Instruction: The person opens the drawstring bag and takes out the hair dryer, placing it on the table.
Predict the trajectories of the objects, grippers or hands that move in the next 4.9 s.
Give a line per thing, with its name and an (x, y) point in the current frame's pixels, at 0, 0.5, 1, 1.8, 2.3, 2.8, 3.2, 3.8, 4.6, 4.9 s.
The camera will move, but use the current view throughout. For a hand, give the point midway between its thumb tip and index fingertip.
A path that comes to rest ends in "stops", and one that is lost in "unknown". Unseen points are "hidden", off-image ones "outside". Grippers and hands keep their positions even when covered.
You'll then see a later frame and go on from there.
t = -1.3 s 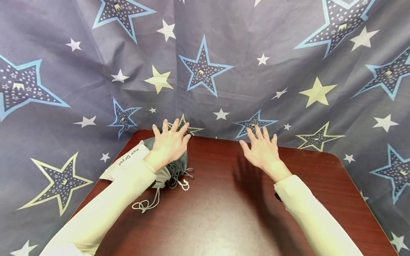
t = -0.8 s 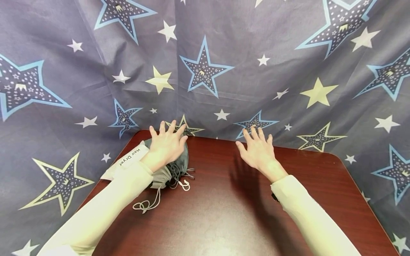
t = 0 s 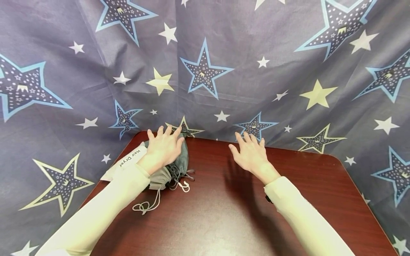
dark gray drawstring hair dryer bag: (176, 161) (176, 161) (176, 161) (176, 161) (176, 161) (176, 161) (176, 161) (176, 161) (172, 145) (174, 144)
left hand: (178, 132) (176, 134) (174, 136) (170, 149) (170, 152) (172, 156) (171, 159) (172, 161) (175, 163) (178, 163)
right hand: (228, 139) (222, 141) (219, 144) (215, 149) (210, 156) (203, 160) (196, 164) (190, 166) (184, 167) (186, 168)

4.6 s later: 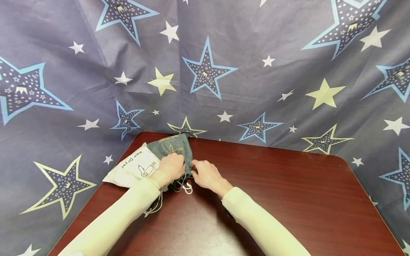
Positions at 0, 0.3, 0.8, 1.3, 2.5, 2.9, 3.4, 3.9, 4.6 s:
dark gray drawstring hair dryer bag: (175, 153) (177, 153) (178, 154) (181, 155) (187, 158) (188, 158) stops
left hand: (178, 164) (181, 165) (184, 166) (188, 167) (194, 171) (195, 171) (197, 172) (197, 174) (197, 183)
right hand: (186, 168) (188, 169) (191, 170) (196, 171) (202, 173) (203, 174) (205, 175) stops

